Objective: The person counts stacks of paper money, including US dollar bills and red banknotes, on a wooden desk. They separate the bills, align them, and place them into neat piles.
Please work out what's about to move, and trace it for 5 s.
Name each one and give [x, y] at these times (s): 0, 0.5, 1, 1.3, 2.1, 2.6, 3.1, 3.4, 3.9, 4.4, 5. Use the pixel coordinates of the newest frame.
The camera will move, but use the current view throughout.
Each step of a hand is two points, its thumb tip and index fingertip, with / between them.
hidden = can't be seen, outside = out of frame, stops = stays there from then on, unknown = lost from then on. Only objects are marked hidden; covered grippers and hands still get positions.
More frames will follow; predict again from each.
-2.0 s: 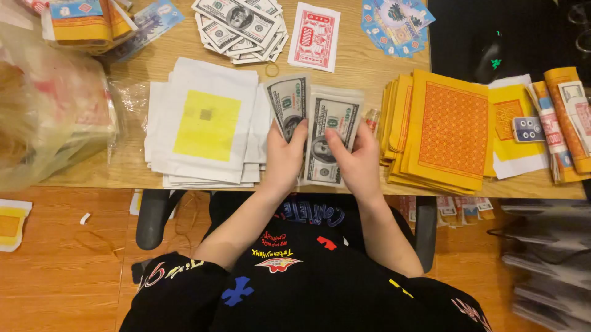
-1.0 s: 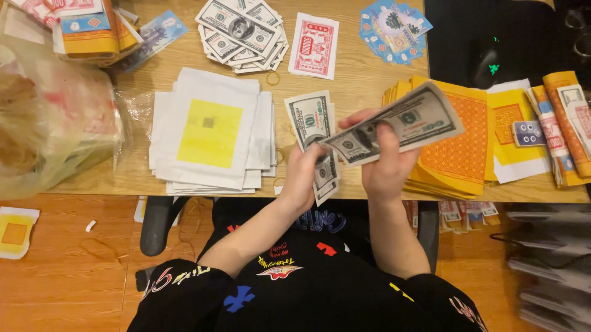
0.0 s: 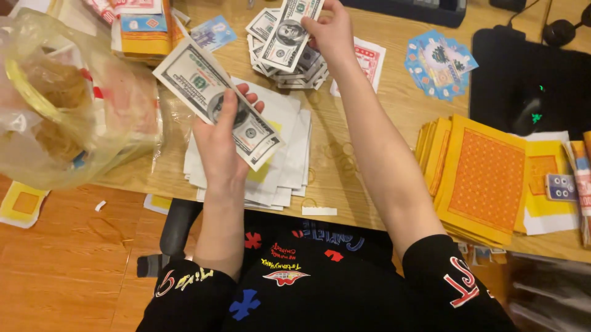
stack of US hundred-dollar bills: [292, 31] [289, 49] stops
stack of US hundred-dollar bills: [220, 103] [283, 122] [319, 147] [321, 147] [329, 160] [339, 165] [345, 185] [329, 158] [343, 184] [330, 161] [330, 166]
red lighter: [420, 183] [420, 183] [420, 183] [415, 174] [400, 150] [346, 180] hidden hidden hidden hidden hidden
left hand: [230, 93]/[231, 87] [299, 120]/[304, 103] [328, 140]/[340, 120] [324, 132]/[343, 122] [338, 147]/[358, 137] [320, 141]/[354, 131] [329, 146]/[370, 135] [299, 136]/[349, 132] [352, 156]/[379, 158] [299, 133]/[356, 146] [300, 134]/[333, 116]
right hand: [303, 18]/[313, 9] [305, 82]/[297, 67] [407, 116]/[406, 121] [395, 161]/[402, 152] [398, 148]/[395, 112] [342, 176]/[340, 171] [347, 195]/[338, 191] [332, 180]/[333, 170] [354, 193]/[340, 188] [330, 185]/[333, 177] [330, 201]/[321, 194]

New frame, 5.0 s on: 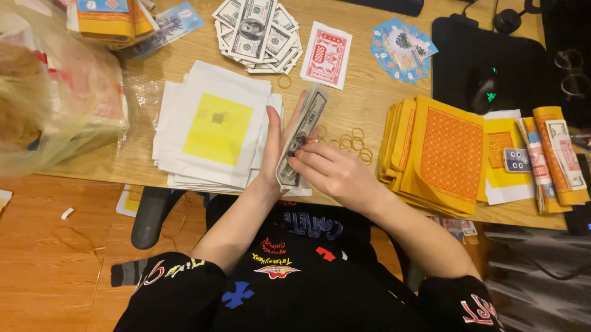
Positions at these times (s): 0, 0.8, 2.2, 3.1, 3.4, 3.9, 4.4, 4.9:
stack of US hundred-dollar bills: [300, 136] [305, 135] [281, 128] [281, 137] [291, 136] [311, 109] [305, 98] [354, 143]
left hand: [269, 106]/[302, 92] [271, 112]/[324, 121] [238, 101]/[283, 79] [238, 107]/[277, 67] [293, 112]/[282, 83] [294, 120]/[298, 115] [299, 110]/[294, 105] [333, 132]/[333, 133]
right hand: [301, 167]/[292, 162] [300, 158]/[298, 157] [281, 149]/[283, 137] [282, 166]/[282, 147] [285, 163]/[286, 143] [316, 142]/[306, 131] [347, 148]/[347, 133] [350, 148]/[355, 140]

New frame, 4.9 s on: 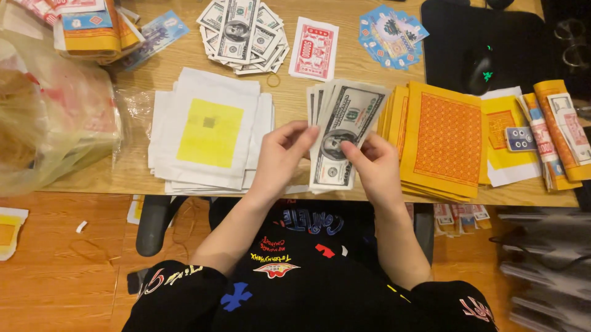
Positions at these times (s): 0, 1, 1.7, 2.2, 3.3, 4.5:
stack of US hundred-dollar bills: [341, 136] [337, 146] [330, 148] [328, 149] [326, 150] [296, 133]
left hand: [318, 128]/[319, 128] [300, 124]/[308, 116] [299, 123]/[293, 100] [308, 129]/[309, 129] [306, 131]/[310, 121] [307, 124]/[294, 109]
right hand: [337, 142]/[342, 134] [337, 152]/[336, 144] [332, 155]/[331, 146] [331, 157]/[329, 147] [332, 157]/[330, 145] [338, 141]/[332, 138]

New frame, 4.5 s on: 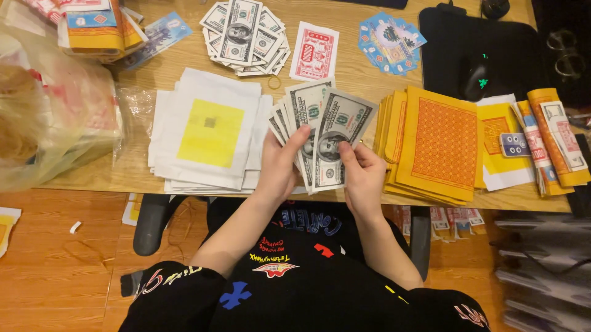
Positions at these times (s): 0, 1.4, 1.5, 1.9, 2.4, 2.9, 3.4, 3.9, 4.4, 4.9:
stack of US hundred-dollar bills: [297, 134] [232, 24] [232, 19] [244, 24] [238, 26] stops
thin bunch of US hundred-dollar bills: [340, 138] [425, 111] [417, 112] [400, 115] [313, 116] [164, 25] [172, 29] [183, 34] [180, 43] [176, 46]
left hand: [308, 124]/[296, 110] [209, 11]/[197, 8] [213, 6]/[206, 7] [225, 15]/[221, 13] [307, 109]/[298, 115] [162, 39]/[161, 37] [172, 50]/[173, 38] [187, 28]/[176, 39] [189, 59]/[172, 40] [183, 51]/[167, 42]
right hand: [339, 142]/[333, 139] [424, 126]/[417, 119] [417, 125]/[408, 126] [404, 126]/[394, 123] [325, 126]/[318, 128] [351, 137]/[344, 128] [344, 141]/[334, 139] stops

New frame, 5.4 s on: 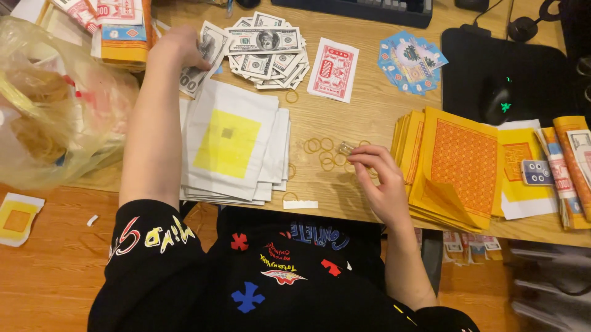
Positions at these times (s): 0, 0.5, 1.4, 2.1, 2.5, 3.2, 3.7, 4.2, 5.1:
thin bunch of US hundred-dollar bills: [203, 58] [204, 50] [293, 82] [314, 127] [346, 133] hidden hidden hidden hidden
blue banknotes: hidden hidden [316, 140] [349, 107] [336, 128] [181, 64] [185, 59] stops
left hand: [211, 70]/[194, 53] [204, 58]/[201, 52] [300, 81]/[305, 84] [322, 139]/[319, 123] [332, 144]/[330, 107] [195, 57]/[198, 58] [5, 111]/[31, 124] [76, 104]/[86, 95] unknown
right hand: [357, 164]/[350, 162] [356, 168]/[347, 167] [326, 149]/[325, 139] [326, 150]/[321, 131] [345, 143]/[355, 119] [372, 151]/[373, 140] [378, 156]/[374, 150] [368, 156]/[362, 156] [373, 165]/[365, 162]

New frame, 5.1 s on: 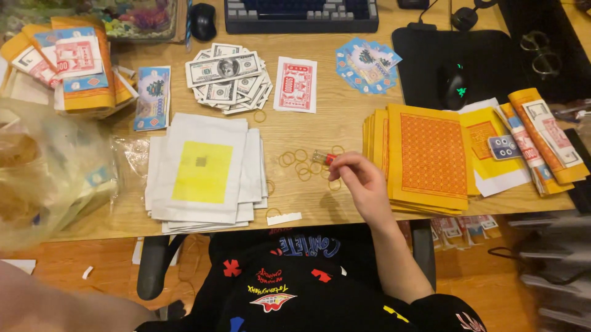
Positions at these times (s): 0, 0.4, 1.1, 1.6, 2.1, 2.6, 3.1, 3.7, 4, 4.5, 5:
red banknote stack with red band: hidden [300, 169] [323, 136] [317, 135] [319, 141] [307, 139] [298, 137] [307, 159] [278, 141] [276, 139] [259, 160]
stack of red banknotes: hidden hidden hidden hidden hidden hidden hidden [357, 149] [440, 139] [520, 153] [497, 151]
right hand: [342, 167]/[334, 166] [332, 184]/[332, 154] [321, 175]/[336, 137] [334, 171]/[333, 136] [338, 171]/[336, 139] [325, 171]/[329, 142] [313, 163]/[312, 144] [355, 154]/[358, 135] [456, 138]/[487, 124] [529, 136]/[539, 130] [355, 165]/[349, 156]

